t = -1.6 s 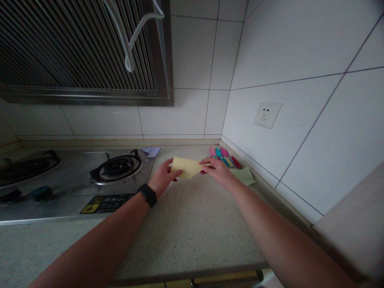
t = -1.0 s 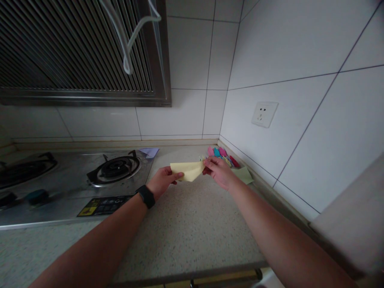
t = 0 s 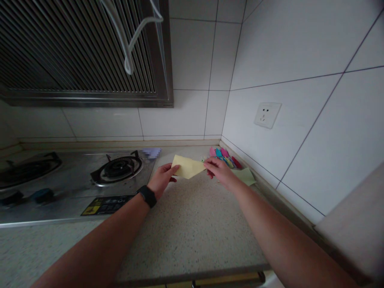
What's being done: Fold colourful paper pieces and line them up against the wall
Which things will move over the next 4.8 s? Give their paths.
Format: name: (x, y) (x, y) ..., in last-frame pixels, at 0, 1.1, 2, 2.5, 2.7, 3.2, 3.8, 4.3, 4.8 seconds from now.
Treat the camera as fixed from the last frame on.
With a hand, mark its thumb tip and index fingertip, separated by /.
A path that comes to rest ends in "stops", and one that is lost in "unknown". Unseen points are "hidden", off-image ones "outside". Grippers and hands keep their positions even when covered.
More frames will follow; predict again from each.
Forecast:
yellow folded paper plane: (188, 166) (188, 166) (185, 169) (185, 177) (186, 171) (190, 165) (193, 169) (189, 172) (200, 166)
left hand: (179, 166)/(182, 167) (185, 177)/(182, 163) (176, 166)/(175, 156) (179, 169)/(178, 158) (181, 170)/(179, 159) (188, 174)/(187, 176) (181, 169)/(182, 171) (178, 168)/(180, 169) (179, 167)/(181, 166)
right hand: (204, 164)/(204, 167) (205, 166)/(202, 164) (201, 171)/(198, 171) (194, 188)/(197, 188) (195, 183)/(198, 184) (196, 178)/(195, 179) (208, 161)/(208, 157) (202, 167)/(200, 166) (213, 159)/(211, 159)

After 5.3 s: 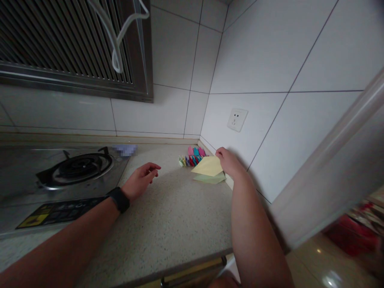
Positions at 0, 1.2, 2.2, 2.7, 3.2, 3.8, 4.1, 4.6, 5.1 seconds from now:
yellow folded paper plane: (208, 166) (208, 179) (214, 173) stops
purple folded paper plane: (126, 150) (126, 150) (126, 150) (126, 150) (126, 150) (128, 146) (148, 145) (167, 150) (172, 155)
left hand: (158, 171)/(161, 169) (160, 176)/(163, 176) (160, 177)/(164, 177) (159, 181)/(161, 181) (133, 159)/(132, 152) (139, 157)/(135, 150) (146, 157)/(147, 146) (150, 162)/(154, 152) (151, 162)/(159, 157)
right hand: (217, 154)/(215, 157) (202, 175)/(201, 176) (200, 170)/(198, 169) (169, 194)/(175, 192) (169, 193)/(175, 192) (168, 192)/(173, 191) (170, 185)/(170, 185) (181, 159)/(185, 156) (191, 161)/(187, 154)

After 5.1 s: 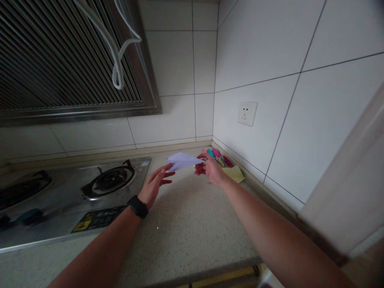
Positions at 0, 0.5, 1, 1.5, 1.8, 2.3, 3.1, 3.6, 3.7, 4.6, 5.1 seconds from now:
purple folded paper plane: (183, 161) (181, 164) (179, 168) (176, 172) (176, 172) (176, 168) (176, 167) (176, 166) (175, 167) (176, 164) (179, 161)
left hand: (164, 170)/(172, 164) (166, 171)/(171, 165) (171, 176)/(172, 167) (180, 185)/(180, 183) (180, 187)/(178, 187) (176, 180)/(174, 182) (174, 178)/(171, 181) (174, 177)/(171, 180) (174, 177)/(172, 180) (181, 188)/(181, 184) (174, 178)/(174, 178)
right hand: (203, 164)/(199, 158) (201, 159)/(195, 163) (192, 175)/(191, 166) (182, 188)/(181, 181) (181, 188)/(179, 183) (185, 181)/(185, 180) (187, 178)/(187, 177) (187, 177)/(187, 177) (187, 177)/(187, 177) (186, 177)/(186, 176) (193, 166)/(194, 167)

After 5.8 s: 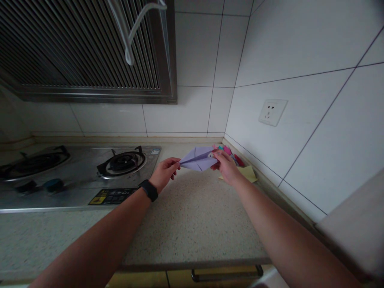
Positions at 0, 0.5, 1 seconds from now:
left hand: (181, 164)/(182, 162) (180, 164)/(182, 160) (177, 159)/(177, 154)

